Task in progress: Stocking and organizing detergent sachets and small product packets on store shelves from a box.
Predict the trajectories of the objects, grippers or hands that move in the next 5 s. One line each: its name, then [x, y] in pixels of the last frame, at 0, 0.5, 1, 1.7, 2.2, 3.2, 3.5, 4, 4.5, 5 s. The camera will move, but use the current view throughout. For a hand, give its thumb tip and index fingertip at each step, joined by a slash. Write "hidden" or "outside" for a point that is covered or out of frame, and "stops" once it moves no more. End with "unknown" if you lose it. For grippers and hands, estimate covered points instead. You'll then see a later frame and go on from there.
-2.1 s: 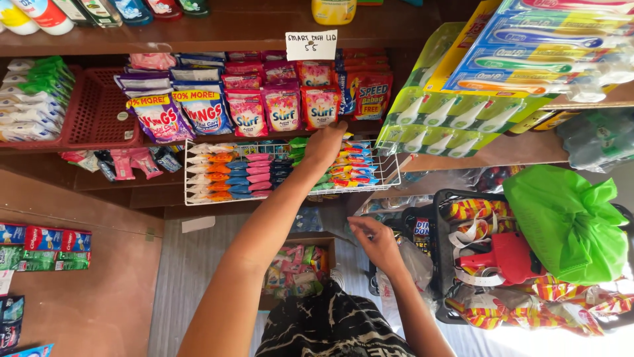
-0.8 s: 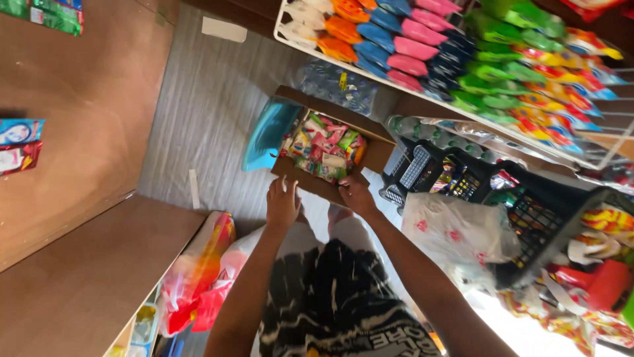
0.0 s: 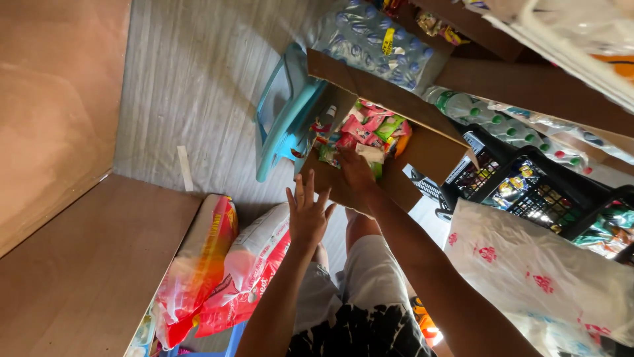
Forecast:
pale green and white sachet: [330, 157] [333, 149] [342, 189] [492, 246] [560, 273] outside outside outside stops
left hand: [336, 206]/[328, 187] [335, 209]/[328, 186] [349, 202]/[348, 202] [595, 323]/[575, 307] outside outside outside [545, 308]/[553, 295] [332, 214]/[326, 193] [325, 187]/[318, 160]
right hand: [345, 166]/[337, 148] [331, 157]/[331, 149] [372, 211]/[368, 200] [607, 320]/[580, 325] outside outside/[626, 325] outside/[617, 322] [526, 286]/[506, 283] [374, 201]/[375, 198] [347, 164]/[347, 152]

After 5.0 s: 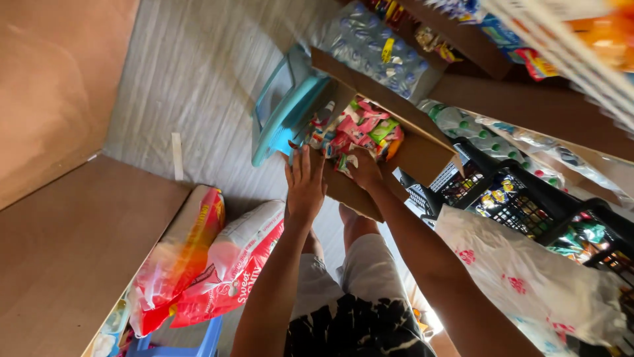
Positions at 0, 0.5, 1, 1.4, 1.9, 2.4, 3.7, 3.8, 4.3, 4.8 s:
bright green sachet: hidden hidden hidden hidden [352, 112] [350, 105] outside outside outside hidden
left hand: [325, 183]/[321, 153] [325, 186]/[322, 161] [323, 183]/[321, 161] [321, 182]/[321, 162] [325, 181]/[324, 161] [326, 178]/[325, 158] outside outside outside/[522, 355] outside/[513, 338]
right hand: [348, 164]/[349, 152] [333, 130]/[343, 113] [332, 149]/[329, 139] [335, 126]/[355, 102] [343, 122]/[358, 107] [352, 112]/[356, 111] outside outside outside unknown

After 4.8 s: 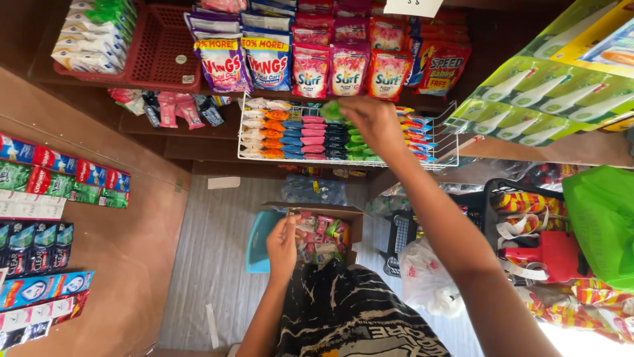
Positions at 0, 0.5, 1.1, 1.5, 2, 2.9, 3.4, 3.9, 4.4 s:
bright green sachet: [333, 111] [335, 112] [335, 111] [337, 110] [323, 97] [333, 101] [334, 106] stops
left hand: [291, 220]/[299, 218] [281, 234]/[287, 231] [279, 237]/[284, 233] [279, 237]/[285, 233] [278, 236]/[284, 233] [279, 238]/[281, 234] [280, 240]/[283, 236] [282, 245]/[284, 241] [310, 242]/[307, 241]
right hand: [344, 111]/[342, 100] [342, 114]/[343, 109] [342, 106]/[341, 104] [342, 108]/[343, 101] [340, 82]/[337, 80] [334, 107]/[333, 88] [332, 108]/[333, 100] [333, 118]/[333, 106] [334, 240]/[328, 233]

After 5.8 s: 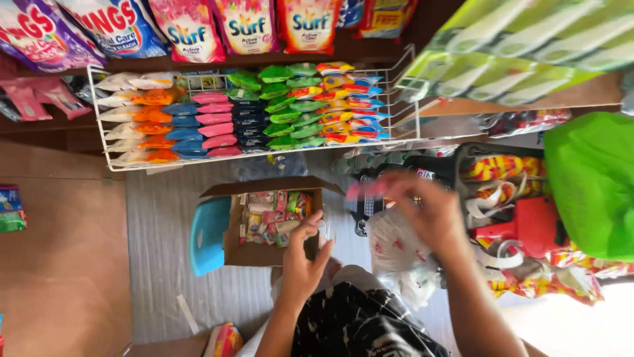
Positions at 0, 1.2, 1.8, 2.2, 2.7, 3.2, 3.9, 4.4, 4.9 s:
pink sachet: [367, 189] [381, 136] [381, 136] [381, 136] [381, 136] [381, 136] [381, 136] [381, 136] hidden
pink sachet: hidden hidden [270, 214] [269, 218] [309, 238] [392, 119] [381, 127] [384, 118] hidden
left hand: [333, 244]/[315, 232] [275, 251]/[273, 248] [274, 215]/[259, 214] [270, 219]/[265, 215] [301, 251]/[304, 241] [287, 247]/[288, 233] [272, 257]/[271, 248] [248, 257]/[259, 271] [270, 243]/[268, 241]
right hand: [390, 195]/[394, 190] [320, 244]/[315, 235] [297, 246]/[295, 241] [296, 247]/[293, 243] [322, 241]/[321, 225] [399, 133]/[400, 116] [377, 140]/[373, 126] [300, 264]/[294, 258] [282, 258]/[279, 254]

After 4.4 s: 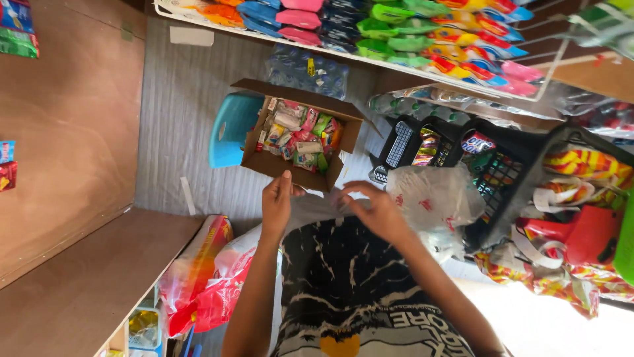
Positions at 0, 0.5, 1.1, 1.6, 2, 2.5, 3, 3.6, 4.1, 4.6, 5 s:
green soap packet: hidden hidden hidden hidden hidden hidden [340, 130] [336, 123] [331, 130] [325, 139] [315, 178]
left hand: [286, 175]/[292, 192] [298, 164]/[296, 161] [310, 156]/[303, 152] [316, 129]/[303, 112] [322, 131]/[311, 121] [306, 156]/[308, 147] [303, 158]/[299, 145] [310, 145]/[305, 137] [324, 150]/[318, 142] [316, 163]/[302, 147] [317, 190]/[298, 172]
right hand: [346, 201]/[342, 194] [310, 184]/[308, 179] [319, 173]/[318, 169] [322, 173]/[321, 169] [321, 176]/[319, 172] [321, 166]/[320, 162] [341, 131]/[348, 119] [339, 130]/[344, 116] [339, 124]/[338, 112] [324, 144]/[322, 133] [319, 180]/[313, 171]

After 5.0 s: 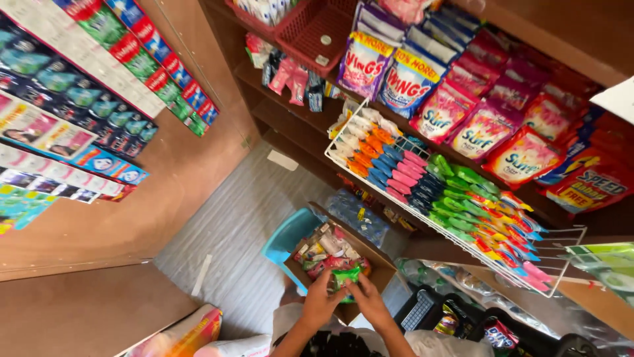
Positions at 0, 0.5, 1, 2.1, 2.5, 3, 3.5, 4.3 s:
green soap packet: [346, 277] [307, 192] outside outside hidden hidden hidden hidden
left hand: [346, 285]/[337, 266] [327, 202]/[317, 177] outside outside [308, 150]/[306, 148] [300, 294]/[298, 291] [311, 288]/[314, 274] [323, 289]/[318, 273]
right hand: [348, 280]/[344, 274] [329, 223]/[336, 204] [343, 234]/[362, 211] [338, 246]/[347, 232] [357, 281]/[356, 278] [364, 312]/[364, 315] [339, 293]/[340, 291] [330, 275]/[330, 268]

